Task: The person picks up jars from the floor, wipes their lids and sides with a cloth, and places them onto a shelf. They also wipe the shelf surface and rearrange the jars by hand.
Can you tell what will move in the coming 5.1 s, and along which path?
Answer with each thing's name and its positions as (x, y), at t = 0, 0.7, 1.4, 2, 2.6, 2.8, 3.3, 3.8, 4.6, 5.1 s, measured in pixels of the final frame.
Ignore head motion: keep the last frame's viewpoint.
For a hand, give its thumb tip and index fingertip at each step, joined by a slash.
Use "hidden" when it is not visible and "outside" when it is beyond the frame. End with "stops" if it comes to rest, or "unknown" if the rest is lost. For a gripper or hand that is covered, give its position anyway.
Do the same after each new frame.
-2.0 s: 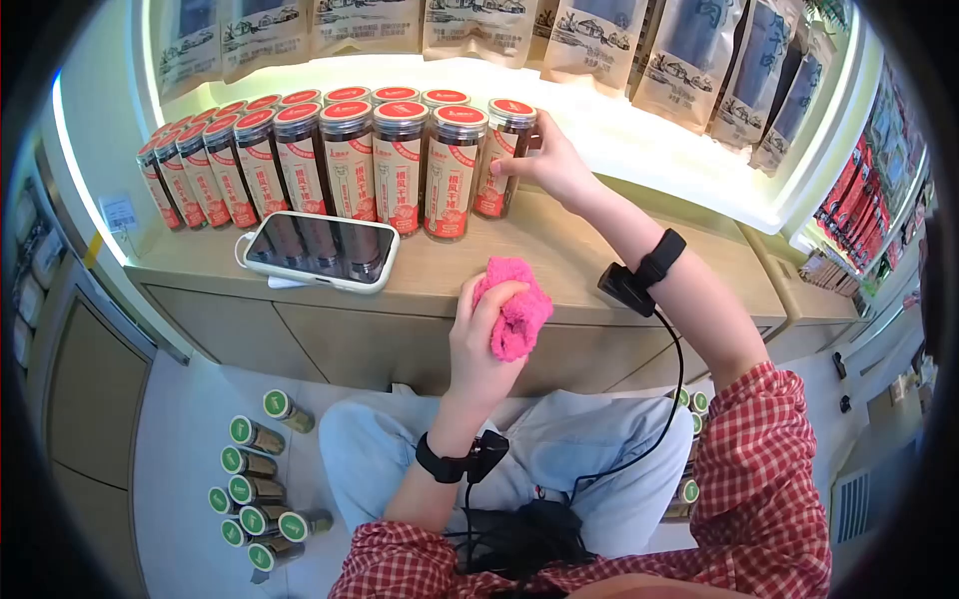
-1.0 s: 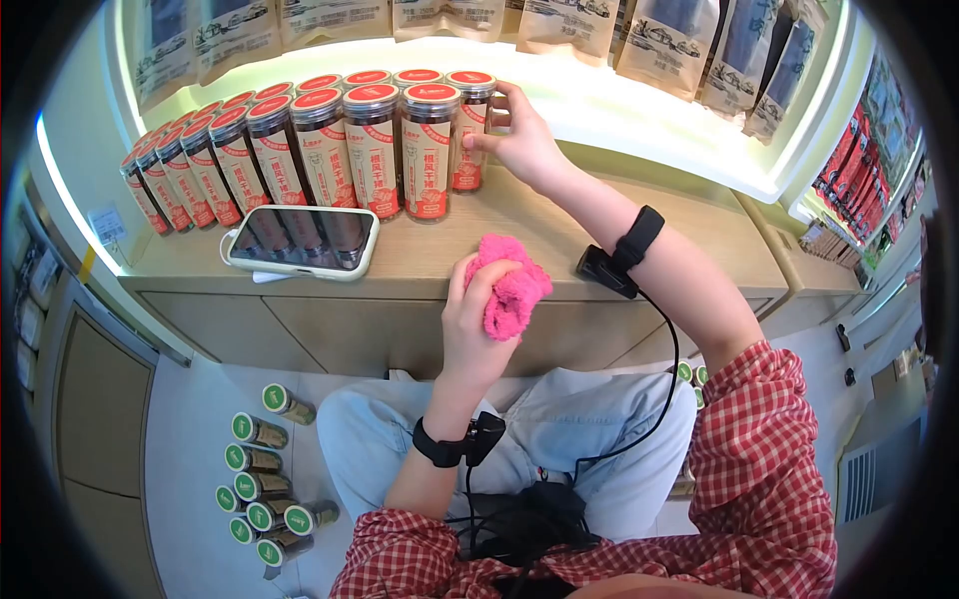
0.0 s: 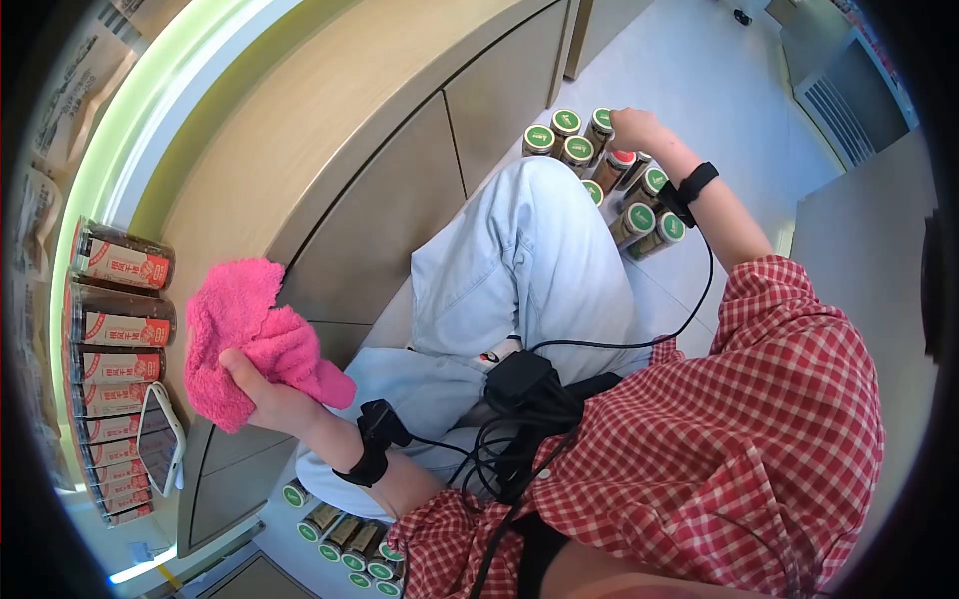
pink cloth: (252, 338) (237, 358) (289, 346) (238, 361) (235, 375) (265, 339) (222, 351) (231, 337) (238, 331) (326, 295)
red-lidded jar: (611, 171) (628, 126) (534, 149) (291, 251) (276, 276) (248, 248) (124, 270) (127, 282) (134, 274) (134, 274)
left hand: (214, 349)/(203, 331) (222, 352)/(189, 343) (340, 345)/(260, 324) (275, 356)/(202, 349) (277, 356)/(188, 362) (306, 330)/(218, 341) (239, 339)/(192, 345) (263, 325)/(196, 334) (243, 328)/(212, 316) (283, 300)/(302, 268)
right hand: (614, 155)/(616, 127) (638, 131)/(650, 95) (295, 346)/(175, 244) (257, 250)/(279, 92) (247, 377)/(225, 209) (205, 382)/(199, 144) (91, 305)/(65, 265) (128, 298)/(65, 303) (116, 283)/(53, 247) (574, 123)/(572, 92)

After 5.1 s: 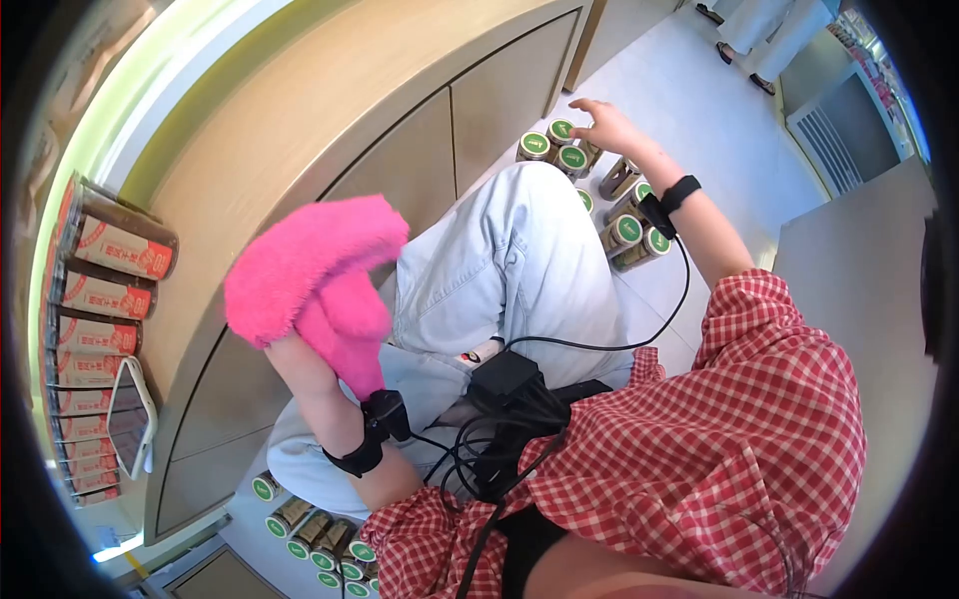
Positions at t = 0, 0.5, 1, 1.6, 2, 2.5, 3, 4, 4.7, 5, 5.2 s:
pink cloth: (318, 277) (339, 287) (324, 270) (287, 293) (333, 291) (290, 269) (280, 267) (289, 254) (294, 270) (325, 265) (335, 262)
green-lidded jar: (560, 136) (562, 134) (561, 123) (349, 223) (375, 251) (274, 187) (147, 135) (131, 178) stops
left hand: (274, 278)/(295, 247) (292, 275)/(308, 252) (280, 287)/(298, 247) (287, 278)/(260, 266) (353, 319)/(322, 282) (346, 281)/(229, 246) (295, 280)/(254, 258) (304, 269)/(266, 244) (300, 271)/(272, 243) (296, 254)/(294, 229) (309, 256)/(308, 230)
right hand: (571, 133)/(572, 103) (557, 142)/(562, 117) (652, 128)/(653, 68) (381, 275)/(404, 57) (331, 314)/(316, 124) (245, 227)/(242, 106) (99, 141)/(115, 74) (130, 175)/(96, 103) outside (540, 128)/(529, 106) (532, 165)/(526, 138)

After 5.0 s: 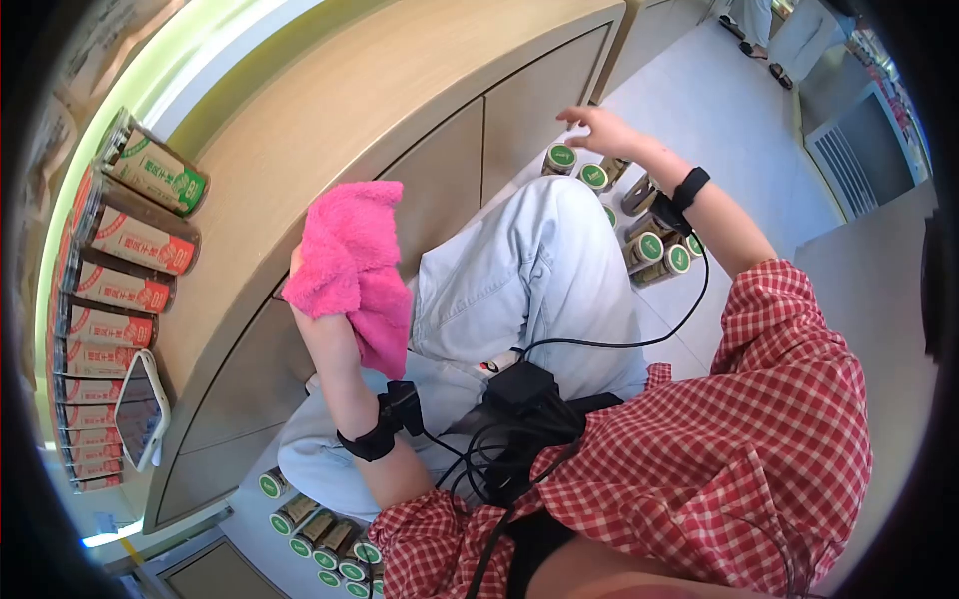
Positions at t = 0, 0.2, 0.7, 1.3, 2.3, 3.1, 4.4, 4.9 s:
pink cloth: (354, 270) (365, 268) (380, 265) (338, 287) (291, 330) (291, 305) (347, 292) (323, 290)
green-lidded jar: (557, 162) (558, 161) (560, 146) (403, 214) (161, 169) (169, 180) stops
green-lidded jar: hidden hidden hidden hidden hidden hidden (443, 228) (421, 262)
left hand: (326, 257)/(322, 231) (339, 260)/(337, 233) (385, 255)/(367, 215) (335, 278)/(307, 255) (310, 320)/(270, 312) (267, 307)/(263, 282) (344, 281)/(323, 246) (358, 325)/(317, 287)
right hand: (569, 141)/(559, 117) (560, 176)/(554, 148) (643, 171)/(650, 79) (465, 212)/(490, 43) (118, 169)/(110, 106) (435, 15)/outside (486, 287)/(481, 186) (396, 321)/(350, 238)

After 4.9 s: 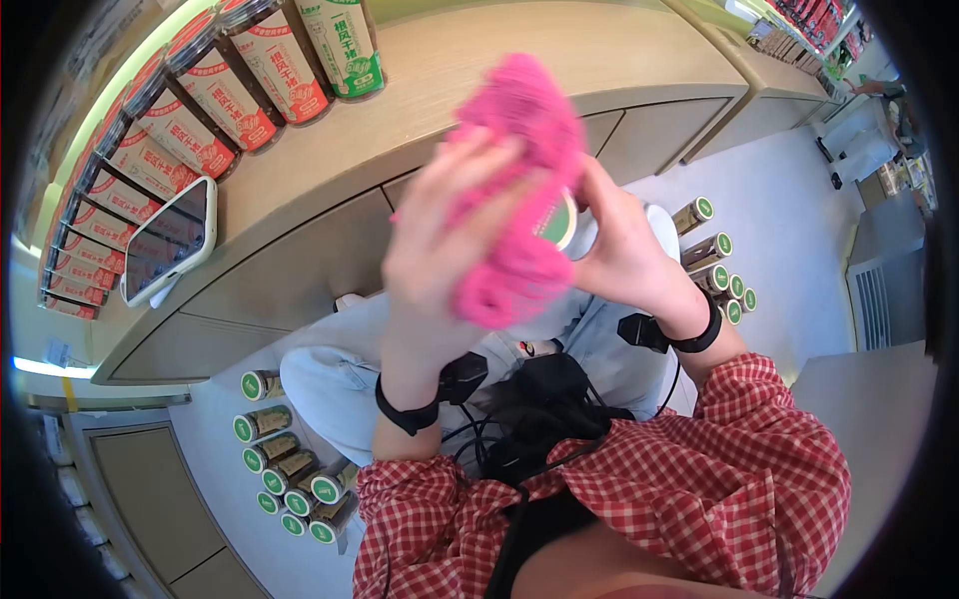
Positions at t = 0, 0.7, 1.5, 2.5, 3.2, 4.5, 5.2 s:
pink cloth: (517, 187) (435, 210) (446, 207) (484, 205) (519, 222) (464, 181) (470, 182)
green-lidded jar: (554, 219) outside outside outside stops
green-lidded jar: hidden hidden hidden (664, 263) (613, 236) (591, 63) outside
left hand: (526, 234)/(520, 180) (444, 207)/(417, 177) (460, 206)/(437, 176) (459, 173)/(463, 155) (512, 208)/(507, 165) (480, 222)/(450, 208) (482, 218)/(453, 202)
right hand: (536, 252)/(544, 162) outside outside (671, 266)/(672, 241) (649, 289)/(697, 219) (626, 27)/outside outside

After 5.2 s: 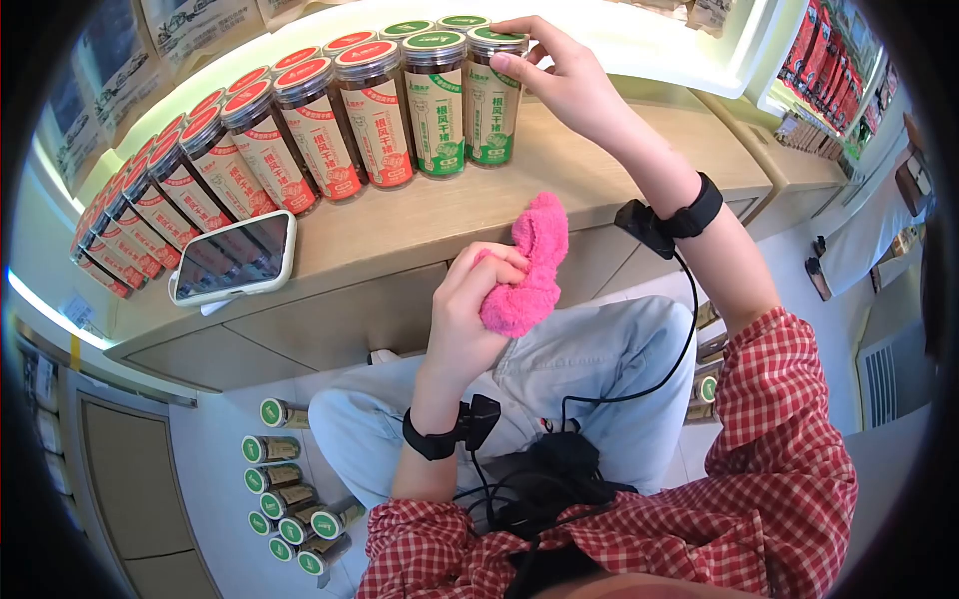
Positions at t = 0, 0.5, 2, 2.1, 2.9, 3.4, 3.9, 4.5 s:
pink cloth: (530, 270) (536, 272) (554, 309) (545, 299) (593, 317) (514, 278) (519, 279) (509, 285)
green-lidded jar: (493, 96) (493, 97) (488, 115) stops
green-lidded jar: hidden hidden (617, 311) (618, 310) (597, 170) (575, 88) (532, 72) (518, 92)
left hand: (535, 300)/(516, 284) (543, 299)/(525, 280) (562, 298)/(561, 265) (556, 298)/(553, 274) (584, 332)/(571, 311) (516, 277)/(500, 272) (519, 282)/(507, 273) (506, 273)/(499, 262)
right hand: (492, 66)/(498, 34) (509, 67)/(515, 24) (635, 355)/(675, 307) (633, 355)/(674, 309) (590, 342)/(653, 220) (570, 60)/(578, 27) (534, 44)/(523, 19) (644, 110)/(654, 60)

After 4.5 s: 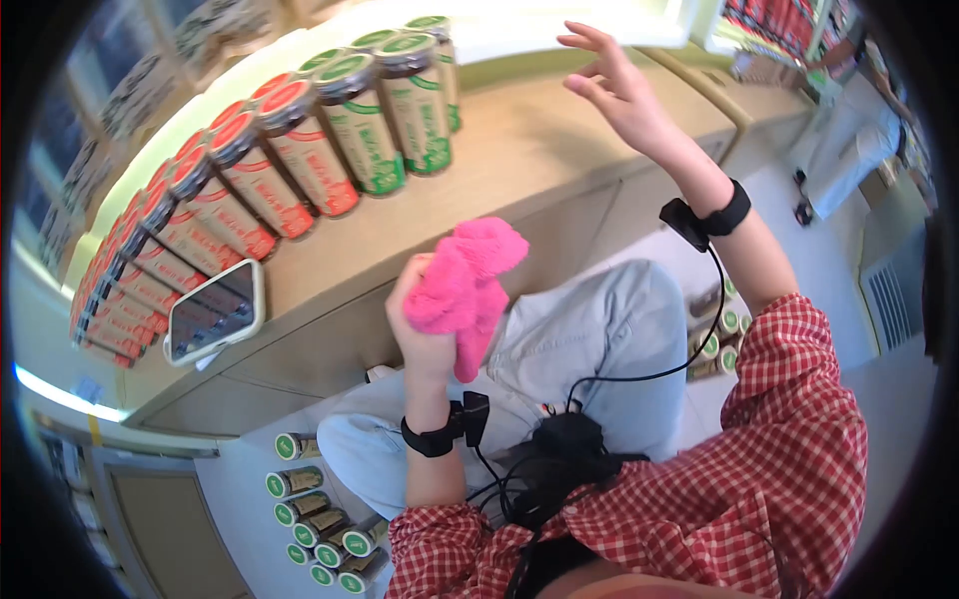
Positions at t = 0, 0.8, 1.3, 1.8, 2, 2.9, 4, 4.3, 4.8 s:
pink cloth: (465, 288) (476, 287) (533, 284) (483, 295) (463, 261) (528, 296) (515, 271) (554, 261) (551, 279)
green-lidded jar: hidden (692, 322) (609, 285) (587, 267) (578, 275) (550, 312) (579, 256) (581, 236) (614, 235)
left hand: (459, 276)/(450, 267) (441, 257)/(446, 239) (547, 271)/(529, 232) (488, 261)/(475, 263) (469, 270)/(463, 253) (550, 287)/(544, 247) (538, 285)/(522, 249) (564, 301)/(537, 230) (565, 299)/(540, 241)
right hand: (571, 81)/(570, 27) (698, 327)/(707, 302) (640, 325)/(659, 260) (619, 300)/(654, 204) (589, 311)/(626, 198) (580, 281)/(568, 210) (583, 225)/(589, 213) (553, 238)/(567, 225) (639, 204)/(638, 199)

